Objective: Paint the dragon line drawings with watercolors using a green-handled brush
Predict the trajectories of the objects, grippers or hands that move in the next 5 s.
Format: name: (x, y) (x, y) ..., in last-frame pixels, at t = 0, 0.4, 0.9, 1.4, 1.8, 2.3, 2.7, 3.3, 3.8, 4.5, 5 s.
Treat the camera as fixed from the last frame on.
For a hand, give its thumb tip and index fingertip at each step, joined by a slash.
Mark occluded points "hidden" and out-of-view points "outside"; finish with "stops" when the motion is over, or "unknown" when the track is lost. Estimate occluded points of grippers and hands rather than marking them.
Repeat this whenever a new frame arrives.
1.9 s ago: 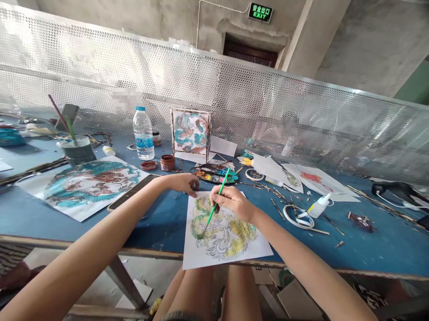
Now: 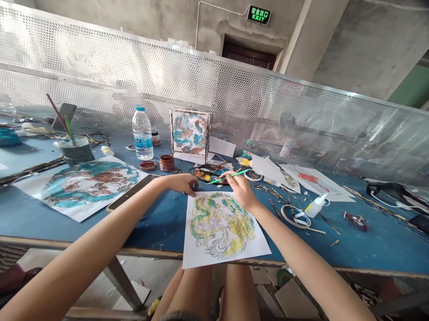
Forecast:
green-handled paintbrush: (228, 177) (218, 202) (220, 199) (222, 199) (224, 195) (218, 199) (215, 204) (214, 208) (215, 205) (220, 200) (215, 203)
right hand: (227, 175)/(220, 179) (217, 186)/(217, 195) (218, 186)/(219, 195) (219, 188)/(222, 196) (221, 186)/(222, 193) (214, 192)/(216, 199) stops

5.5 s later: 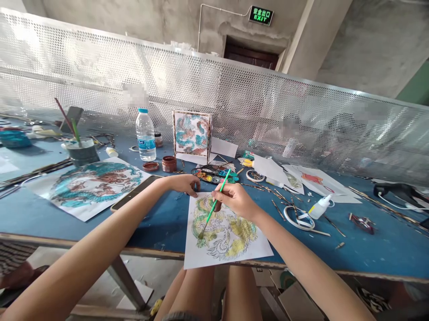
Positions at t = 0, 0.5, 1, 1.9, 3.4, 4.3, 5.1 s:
green-handled paintbrush: (215, 202) (218, 201) (214, 205) (244, 169) (233, 175) (227, 176) (220, 189)
yellow-green dragon drawing sheet: (224, 228) (224, 228) (224, 228) (224, 227) (215, 210) stops
left hand: (197, 198)/(198, 192) (197, 197)/(198, 192) (197, 197)/(198, 192) (198, 200)/(196, 191) (189, 181)/(194, 177) (194, 180)/(194, 177) (195, 185)/(194, 180)
right hand: (213, 195)/(215, 202) (215, 195)/(216, 202) (214, 197)/(214, 203) (245, 166)/(240, 168) (233, 175)/(226, 174) (230, 177)/(223, 176) (224, 185)/(220, 190)

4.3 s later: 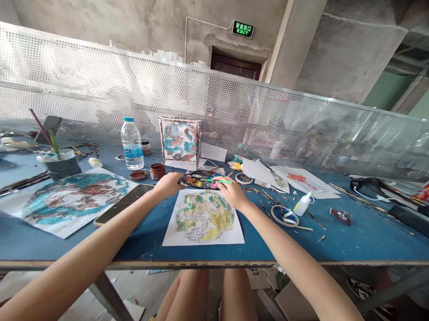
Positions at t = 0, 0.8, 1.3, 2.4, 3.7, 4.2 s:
green-handled paintbrush: (216, 181) (208, 194) (208, 198) (213, 196) (209, 200) (207, 200)
right hand: (218, 181)/(212, 181) (212, 190)/(209, 195) (210, 195)/(208, 199) (212, 193)/(211, 199) (211, 195)/(209, 201) (209, 196)/(207, 203)

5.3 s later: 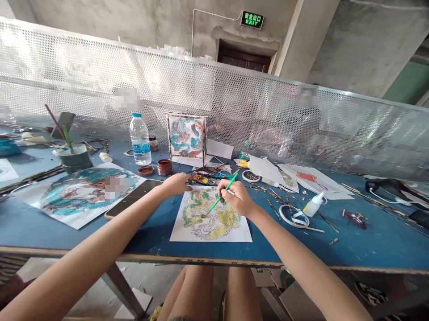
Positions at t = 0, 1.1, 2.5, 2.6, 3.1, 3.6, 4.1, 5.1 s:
green-handled paintbrush: (221, 195) (227, 192) (227, 190) (223, 193) (228, 192) (228, 194) (226, 197) (231, 175)
right hand: (219, 192)/(220, 198) (224, 188)/(224, 195) (223, 189)/(223, 196) (223, 189)/(223, 197) (224, 188)/(225, 196) (225, 188)/(225, 196) (224, 187)/(224, 196) (230, 174)/(225, 175)

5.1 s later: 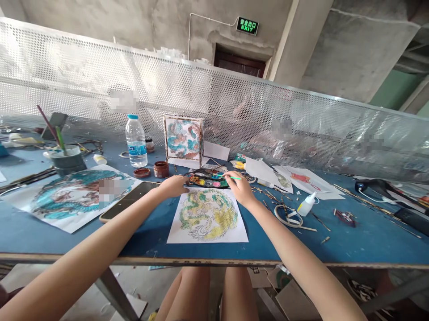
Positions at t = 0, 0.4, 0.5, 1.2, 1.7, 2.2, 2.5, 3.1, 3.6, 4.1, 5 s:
green-handled paintbrush: (228, 177) (238, 173) (236, 174) (238, 173) (233, 185) (215, 201) (219, 198) (215, 200) (229, 176) (161, 141) hidden
left hand: (188, 190)/(188, 183) (188, 190)/(188, 183) (188, 189)/(188, 183) (188, 190)/(188, 184) (188, 190)/(188, 184) (188, 190)/(188, 184) (188, 189)/(188, 184) (188, 190)/(188, 184) (197, 177)/(202, 170) (159, 145)/(167, 144) unknown
right hand: (227, 176)/(222, 177) (238, 169)/(235, 173) (236, 170)/(234, 174) (238, 172)/(233, 174) (233, 178)/(228, 188) (214, 201)/(211, 208) (216, 199)/(212, 207) (213, 198)/(211, 207) (226, 177)/(223, 178) (226, 178)/(223, 174) (225, 181)/(220, 179)

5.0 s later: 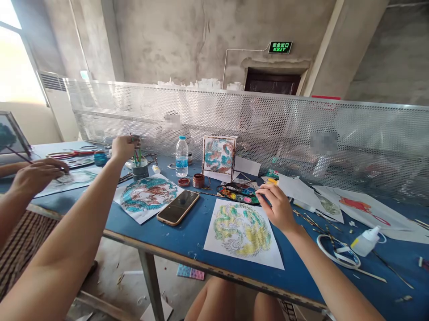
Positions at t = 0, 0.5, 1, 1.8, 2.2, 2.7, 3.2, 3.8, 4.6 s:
green-handled paintbrush: hidden hidden (140, 148) hidden hidden (274, 187) stops
right hand: (259, 196)/(255, 194) (258, 197)/(254, 195) (259, 195)/(254, 193) (260, 193)/(255, 189) (258, 196)/(255, 195) (276, 185)/(273, 186) (272, 188)/(268, 189) stops

